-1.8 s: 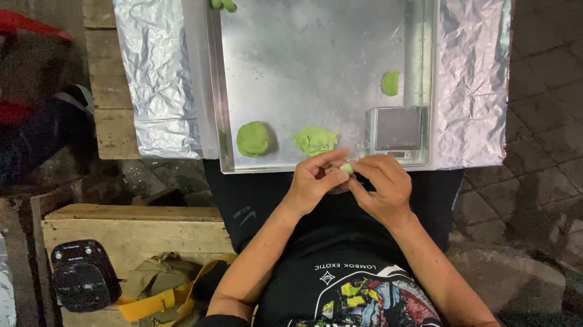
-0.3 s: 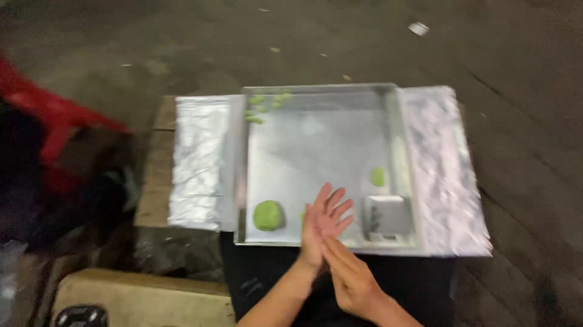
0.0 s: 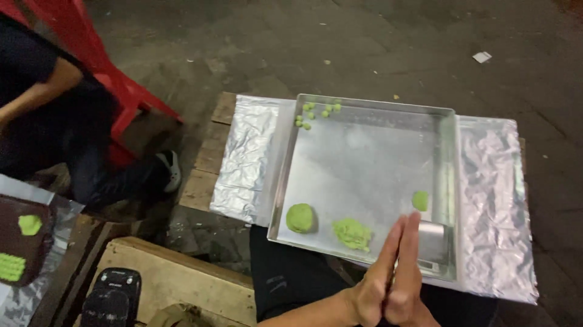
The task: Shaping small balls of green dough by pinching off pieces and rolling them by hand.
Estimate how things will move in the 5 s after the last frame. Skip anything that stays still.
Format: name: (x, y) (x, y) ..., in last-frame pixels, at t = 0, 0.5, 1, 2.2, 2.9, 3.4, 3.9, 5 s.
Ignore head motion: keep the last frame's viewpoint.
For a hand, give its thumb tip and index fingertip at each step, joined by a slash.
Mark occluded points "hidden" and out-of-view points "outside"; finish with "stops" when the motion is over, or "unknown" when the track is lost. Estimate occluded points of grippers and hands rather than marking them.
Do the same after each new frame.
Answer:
left hand: (387, 294)/(392, 223) (350, 237)/(372, 194) (355, 236)/(389, 201) (356, 250)/(394, 216) (340, 233)/(384, 207) (350, 242)/(398, 225) (343, 229)/(390, 212) (343, 223)/(388, 203)
right hand: (395, 286)/(403, 227) (369, 278)/(394, 232) (359, 311)/(359, 253) (363, 264)/(397, 229) outside/(368, 263) outside/(367, 258) (357, 326)/(368, 252) (360, 325)/(371, 250)

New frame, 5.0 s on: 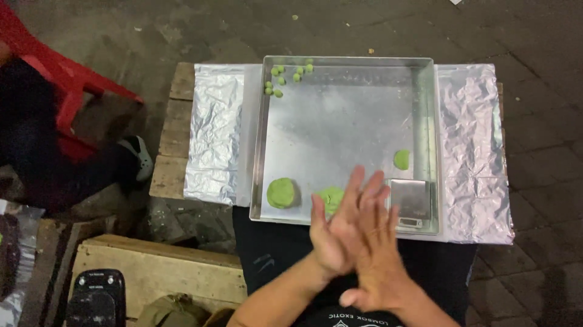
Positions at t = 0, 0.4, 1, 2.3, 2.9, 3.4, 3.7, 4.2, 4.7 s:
small piece of green dough: hidden hidden (371, 255) hidden hidden (346, 229) (354, 225) (372, 212) (372, 218)
left hand: (323, 200)/(369, 173) (321, 196)/(366, 170) (321, 202)/(371, 173) (350, 201)/(394, 181) (352, 199)/(406, 188) (329, 174)/(377, 159) (331, 175)/(369, 160) (372, 210)/(372, 204) (374, 214)/(374, 206)
right hand: (346, 305)/(352, 228) (339, 313)/(336, 236) (360, 288)/(371, 214) outside/(332, 244) (353, 305)/(338, 227) (350, 229)/(349, 208) (355, 227)/(358, 217) (375, 218)/(380, 211) (377, 219)/(381, 215)

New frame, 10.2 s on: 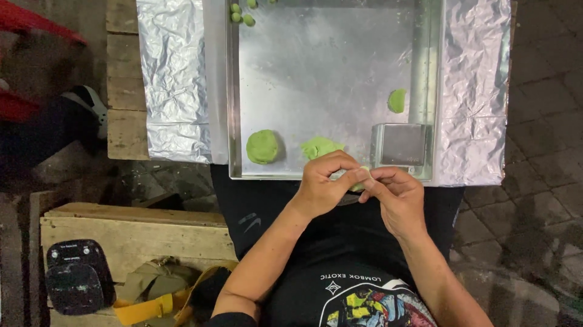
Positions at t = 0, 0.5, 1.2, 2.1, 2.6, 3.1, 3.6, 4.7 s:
small piece of green dough: (362, 178) (369, 176) (364, 179) (368, 174) (369, 188) (361, 184) (364, 188) (364, 190)
left hand: (365, 173)/(364, 171) (363, 177)/(362, 177) (360, 174)/(361, 170) (357, 171)/(359, 164) (360, 192)/(364, 184) (354, 190)/(354, 183) (359, 191)/(358, 181) (356, 191)/(354, 186)
right hand: (367, 181)/(371, 176) (370, 184)/(375, 171) (370, 179)/(373, 171) (375, 173)/(378, 166) (372, 181)/(381, 167) (364, 199)/(366, 182) (367, 196)/(369, 187) (372, 193)/(370, 183)

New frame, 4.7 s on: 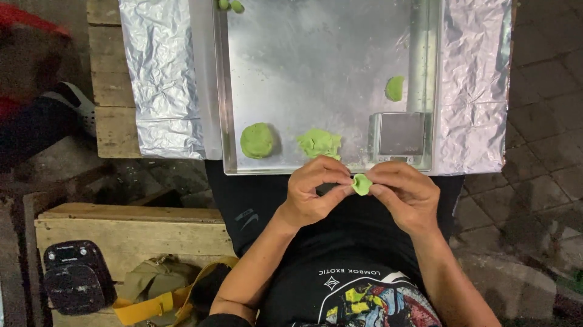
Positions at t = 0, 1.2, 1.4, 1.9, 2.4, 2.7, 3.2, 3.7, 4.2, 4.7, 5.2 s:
left hand: (353, 186)/(352, 181) (356, 185)/(356, 181) (353, 184)/(352, 179) (356, 185)/(354, 181) (354, 185)/(354, 183) (354, 185)/(355, 184) (353, 185)/(353, 184) (355, 182)/(354, 183) (358, 182)/(358, 182) (340, 172)/(348, 168) (353, 180)/(356, 176)
right hand: (371, 187)/(368, 176) (364, 193)/(368, 183) (362, 195)/(366, 170) (359, 193)/(360, 178) (358, 195)/(364, 170) (359, 195)/(374, 157) (358, 193)/(358, 176) (358, 190)/(357, 176) (359, 188)/(358, 177) (362, 190)/(363, 175) (372, 184)/(361, 173)

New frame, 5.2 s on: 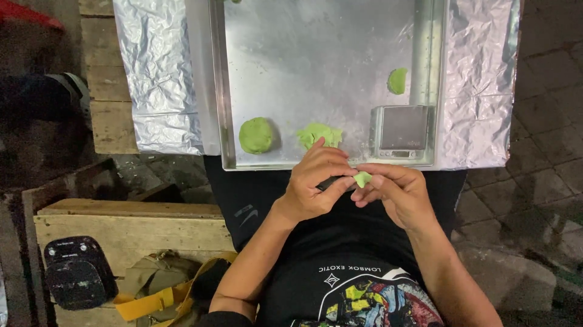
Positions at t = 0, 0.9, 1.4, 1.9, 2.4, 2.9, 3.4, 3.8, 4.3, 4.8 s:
left hand: (353, 176)/(356, 173) (356, 176)/(355, 174) (355, 177)/(356, 176) (357, 176)/(356, 179) (329, 151)/(340, 126) (352, 175)/(351, 170) (357, 171)/(353, 168) (364, 179)/(360, 172) (364, 187)/(358, 182) (360, 183)/(358, 180)
right hand: (373, 180)/(362, 169) (358, 186)/(358, 169) (357, 184)/(357, 169) (354, 187)/(355, 170) (360, 185)/(359, 171) (368, 180)/(368, 172) (365, 176)/(371, 164) (365, 173)/(366, 172) (365, 193)/(365, 172) (363, 193)/(363, 173)

